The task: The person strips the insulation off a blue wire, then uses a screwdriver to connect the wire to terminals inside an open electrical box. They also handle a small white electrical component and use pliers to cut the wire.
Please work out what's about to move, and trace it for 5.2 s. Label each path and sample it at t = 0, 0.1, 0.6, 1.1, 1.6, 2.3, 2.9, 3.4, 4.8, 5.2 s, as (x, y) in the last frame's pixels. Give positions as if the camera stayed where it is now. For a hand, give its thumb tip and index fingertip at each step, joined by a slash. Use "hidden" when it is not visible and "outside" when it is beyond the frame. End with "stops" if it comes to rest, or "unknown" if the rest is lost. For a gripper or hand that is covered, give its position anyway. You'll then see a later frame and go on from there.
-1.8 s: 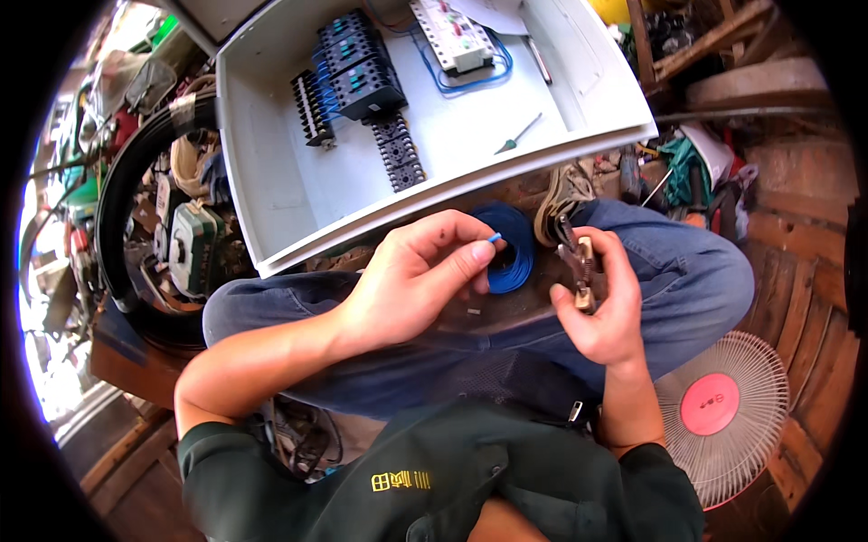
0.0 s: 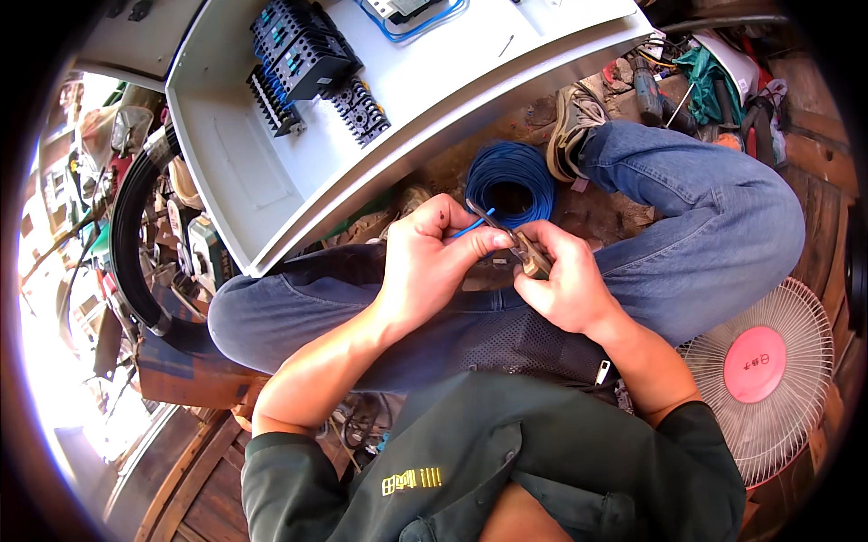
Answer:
wire stripper pliers with tan and green handles: (522, 248) (522, 250) (558, 217) (566, 138) (439, 59) stops
blue insulated wire: (472, 226) (473, 227) (476, 243) (441, 297) (384, 270) (381, 251) (408, 253) (421, 266) (433, 259) (434, 257)
left hand: (503, 235)/(474, 241) (503, 233)/(468, 241) (504, 256)/(468, 257) (438, 323)/(434, 318) (371, 313)/(404, 300) (400, 292)/(431, 279) (404, 291)/(452, 281) (421, 296)/(455, 292) (426, 295)/(459, 286) (432, 297)/(461, 285)
right hand: (519, 274)/(518, 238) (519, 270)/(521, 233) (541, 240)/(568, 148) (608, 191)/(487, 35) (460, 77)/(446, 52) (346, 273)/(329, 206) (424, 224)/(437, 198) (434, 247)/(459, 216) (474, 238)/(477, 204) (469, 227)/(478, 205)

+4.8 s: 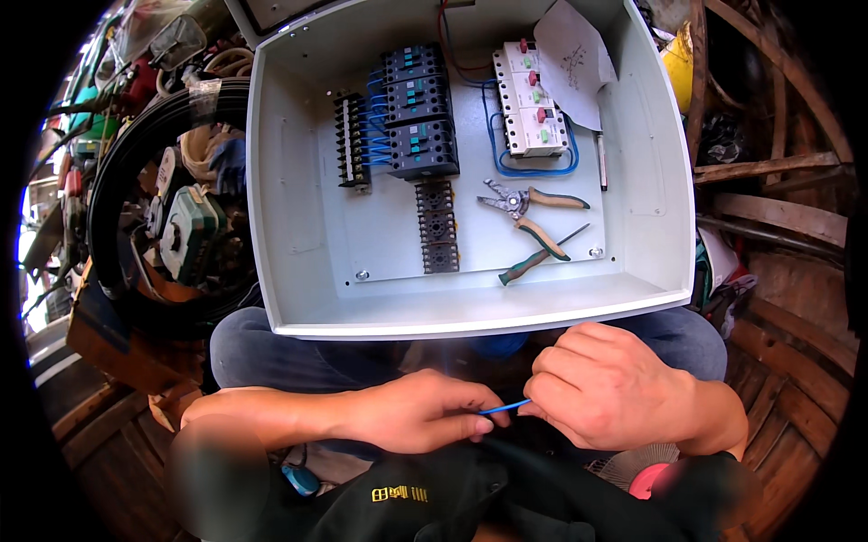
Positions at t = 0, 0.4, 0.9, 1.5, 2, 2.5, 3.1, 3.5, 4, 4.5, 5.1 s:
left hand: (487, 430)/(503, 423) (488, 430)/(502, 421) (488, 428)/(502, 417) (485, 428)/(503, 417) (488, 429)/(502, 419) (486, 413)/(493, 406) stops
right hand: (541, 407)/(561, 395) (547, 404)/(563, 397) (544, 402)/(558, 396) (539, 405)/(559, 394) (545, 403)/(565, 396) (552, 404)/(555, 362) (552, 402)/(549, 353) (552, 403)/(548, 352) (549, 401)/(547, 352) (546, 403)/(543, 356) (552, 400)/(548, 351)

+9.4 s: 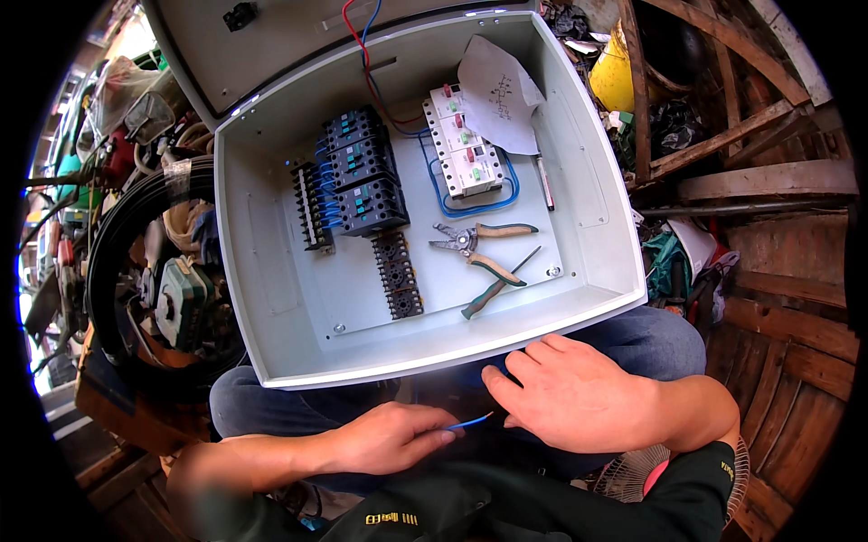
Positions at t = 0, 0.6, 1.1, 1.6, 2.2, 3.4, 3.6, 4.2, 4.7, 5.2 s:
blue insulated wire: (467, 424) (466, 424) (466, 424) (467, 423) (466, 423) (473, 451) (477, 454) (469, 435) (462, 443) (461, 437)

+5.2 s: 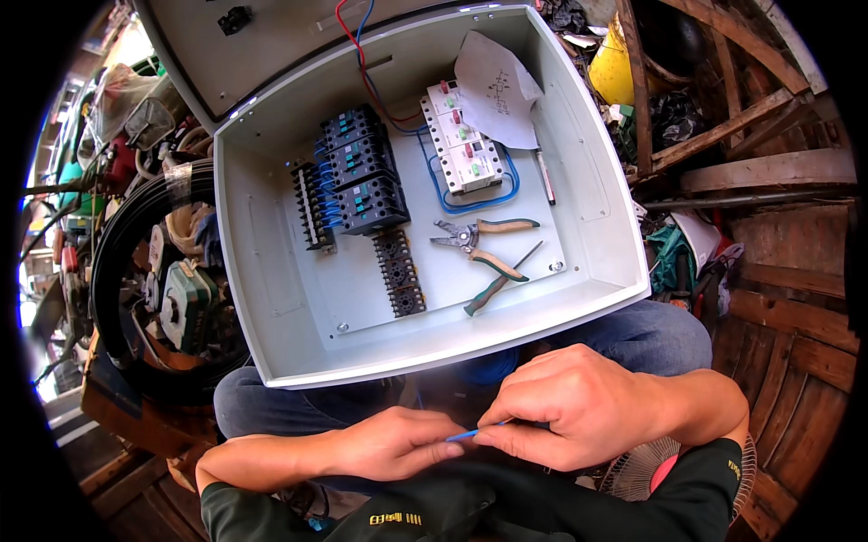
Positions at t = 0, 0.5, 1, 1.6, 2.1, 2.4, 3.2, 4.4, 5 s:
blue insulated wire: (464, 435) (464, 434) (473, 432) (475, 415) (473, 417) (477, 420) (469, 422) (466, 441) (473, 433)
left hand: (457, 457)/(468, 445) (456, 452)/(467, 442) (443, 449)/(459, 448) (463, 442)/(478, 415) (455, 440)/(481, 408) (453, 439)/(475, 411) (451, 444)/(463, 424) (453, 455)/(465, 441) (454, 447)/(463, 432)
right hand: (492, 442)/(496, 430) (494, 441)/(494, 429) (501, 441)/(497, 429) (500, 421)/(517, 411) (490, 423)/(503, 413) (496, 425)/(496, 412) (479, 437)/(471, 409) (476, 452)/(488, 435) (479, 450)/(480, 413)

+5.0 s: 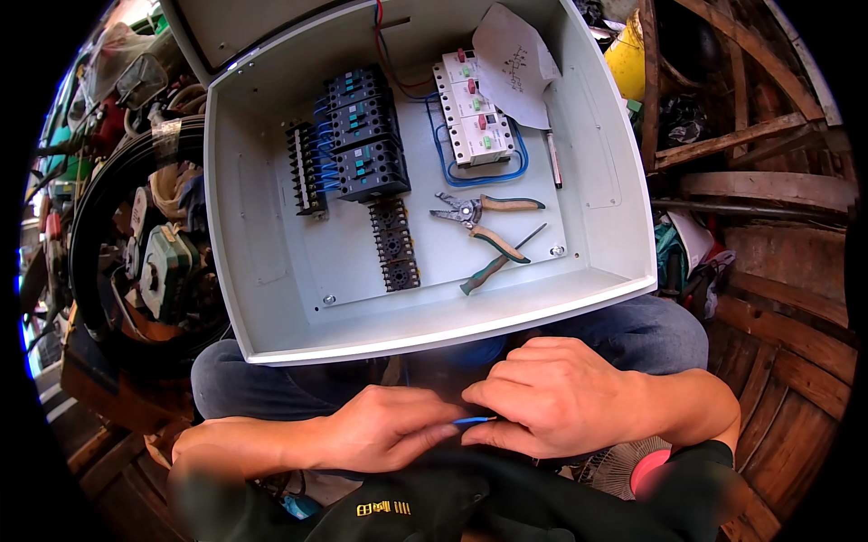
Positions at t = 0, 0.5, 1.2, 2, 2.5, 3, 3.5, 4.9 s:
right hand: (478, 439)/(481, 400) (474, 435)/(503, 407) unknown

